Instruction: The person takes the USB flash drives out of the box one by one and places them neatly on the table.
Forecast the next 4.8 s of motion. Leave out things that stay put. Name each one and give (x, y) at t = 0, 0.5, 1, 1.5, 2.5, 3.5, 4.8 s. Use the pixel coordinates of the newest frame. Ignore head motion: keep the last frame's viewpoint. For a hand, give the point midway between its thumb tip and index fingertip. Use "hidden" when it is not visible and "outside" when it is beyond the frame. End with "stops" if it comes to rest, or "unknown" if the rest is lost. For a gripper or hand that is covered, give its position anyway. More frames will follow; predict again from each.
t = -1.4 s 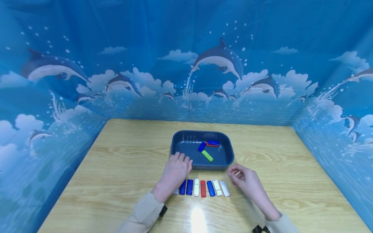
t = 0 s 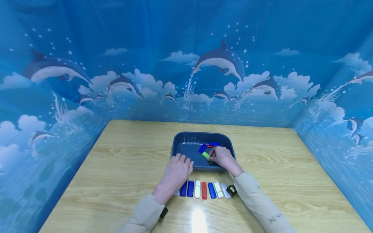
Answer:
green USB flash drive: (207, 157) (207, 153) (213, 149) (226, 161) (234, 188) stops
right hand: (208, 158) (208, 154) (214, 150) (227, 161) (232, 186) (232, 168) (214, 147)

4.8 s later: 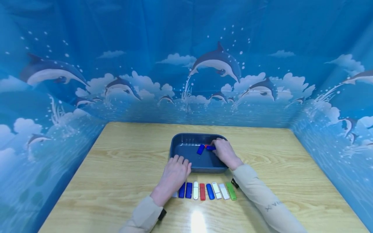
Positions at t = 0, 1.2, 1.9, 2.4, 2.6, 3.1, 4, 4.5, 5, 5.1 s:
dark blue USB flash drive: (212, 148) (221, 153) (239, 182) (239, 190) stops
right hand: (212, 148) (222, 154) (239, 181) (237, 188) (238, 188) (235, 169) (211, 150) stops

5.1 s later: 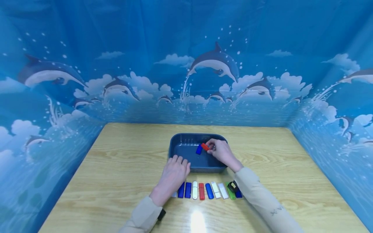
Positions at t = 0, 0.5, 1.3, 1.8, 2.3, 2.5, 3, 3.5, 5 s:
red USB flash drive: (206, 148) (215, 149) (243, 176) (245, 187) (245, 190) stops
right hand: (207, 149) (215, 149) (242, 173) (243, 184) (246, 178) (242, 173) (217, 160) (203, 152) (200, 150)

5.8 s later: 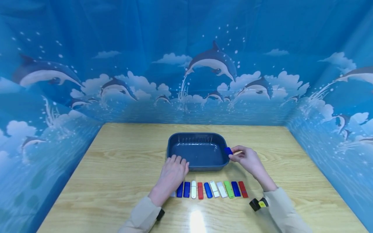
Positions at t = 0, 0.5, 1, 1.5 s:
dark blue USB flash drive: (229, 153) (248, 173) (251, 186) (251, 190)
right hand: (229, 155) (249, 175) (252, 186) (254, 185)

